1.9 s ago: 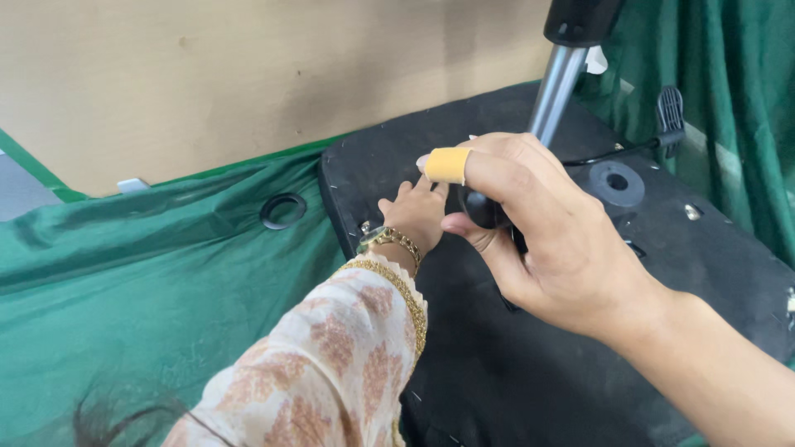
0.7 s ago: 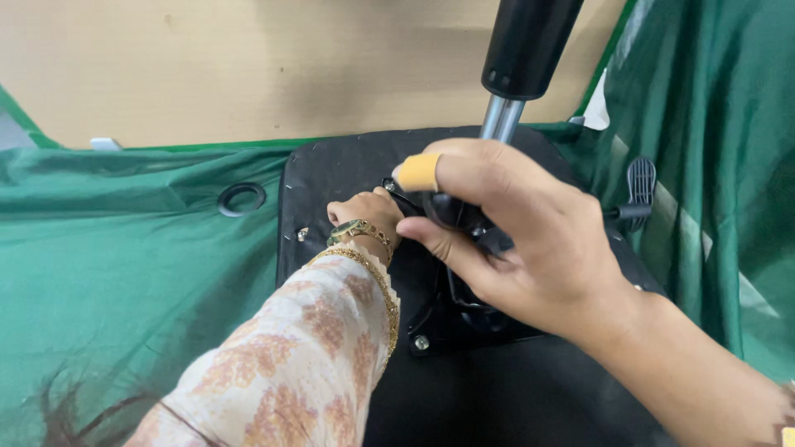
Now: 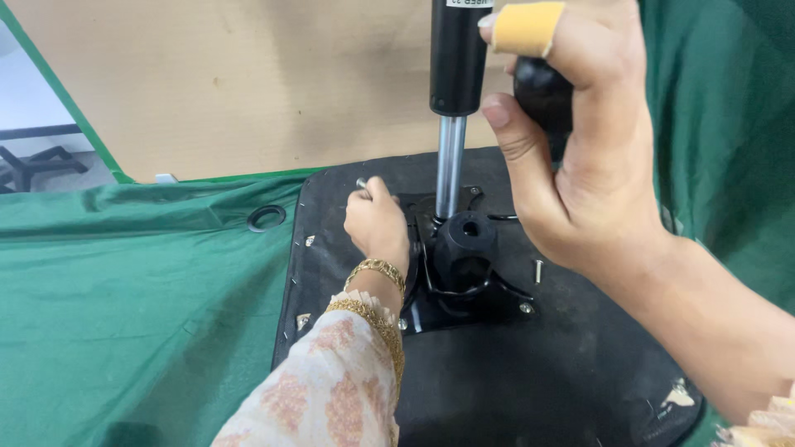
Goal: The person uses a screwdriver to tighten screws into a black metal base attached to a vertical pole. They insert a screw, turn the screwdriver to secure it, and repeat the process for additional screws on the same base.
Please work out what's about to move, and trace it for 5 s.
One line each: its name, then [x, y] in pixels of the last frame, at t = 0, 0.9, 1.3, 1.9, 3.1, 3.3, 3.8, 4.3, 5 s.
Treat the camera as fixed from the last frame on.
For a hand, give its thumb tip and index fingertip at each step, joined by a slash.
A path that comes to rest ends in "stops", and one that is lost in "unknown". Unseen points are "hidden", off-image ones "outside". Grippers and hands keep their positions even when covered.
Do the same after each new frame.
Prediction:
black-handled screwdriver: [544, 97] [547, 113] [531, 199] [440, 196] [458, 232] stops
silver screw: [363, 185] [508, 89] [453, 132] [419, 135] [388, 180] [387, 184] [397, 191] hidden hidden
left hand: [373, 178]/[384, 194] [472, 126]/[470, 134] [431, 149]/[435, 166] [408, 159]/[404, 170] [360, 223]/[358, 223] [363, 228]/[363, 230] [373, 226]/[367, 225] [369, 214]/[366, 225] [365, 225]/[361, 227]
right hand: [498, 100]/[519, 50] [490, 138]/[500, 122] [460, 172]/[469, 161] [419, 187]/[432, 162] [384, 200]/[378, 191] [384, 203]/[379, 196] [387, 220]/[388, 212] [376, 213]/[377, 207] [385, 209]/[387, 205]

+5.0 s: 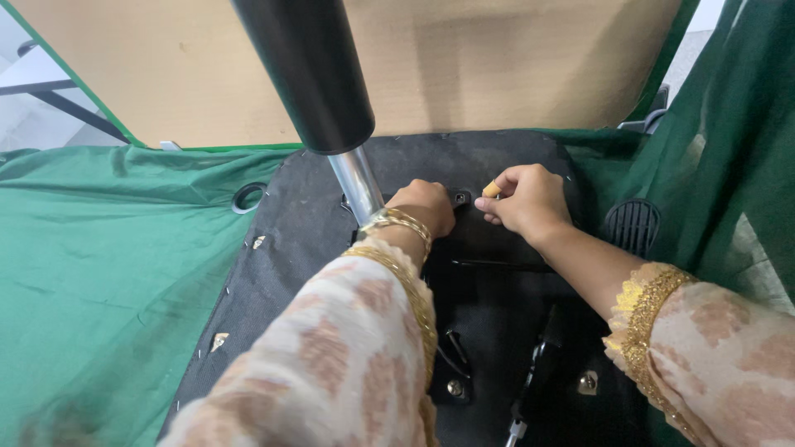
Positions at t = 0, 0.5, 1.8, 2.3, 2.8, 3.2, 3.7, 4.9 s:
black-handled screwdriver: [535, 372] [535, 372] [535, 372] [535, 372] [591, 381] [595, 402] [628, 415] [519, 91]
left hand: [440, 213]/[437, 210] [440, 206]/[437, 198] [459, 187]/[457, 189] [464, 187]/[457, 179] [469, 189]/[462, 182] [469, 184]/[459, 179] [462, 182]/[461, 183] [465, 201]/[453, 190]
right hand: [482, 202]/[490, 195] [478, 186]/[480, 182] [519, 350]/[485, 339] [492, 430]/[494, 426] [501, 382]/[535, 370] [547, 362]/[574, 334] [596, 395]/[581, 320] [505, 103]/outside

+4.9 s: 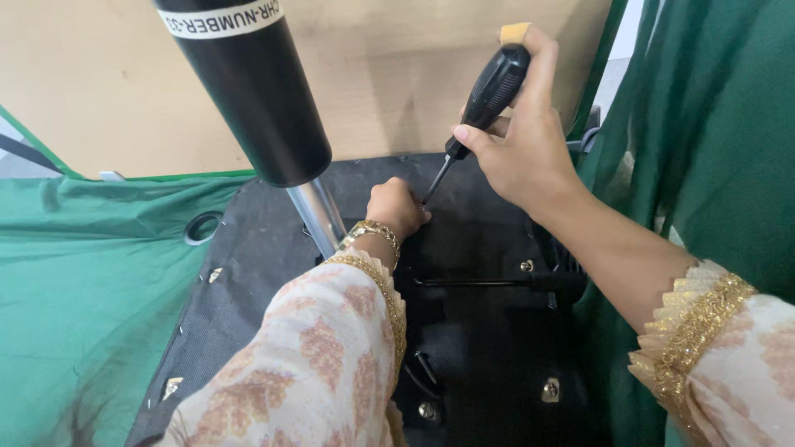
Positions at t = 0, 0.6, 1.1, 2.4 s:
black-handled screwdriver: [476, 118] [449, 128] [455, 127] [416, 142]
left hand: [430, 218]/[418, 208] [424, 216]/[419, 208] [406, 225]/[394, 205] [438, 167]/[404, 124]
right hand: [463, 128]/[517, 32] [428, 149]/[456, 67] [463, 115]/[455, 76] [407, 133]/[413, 85]

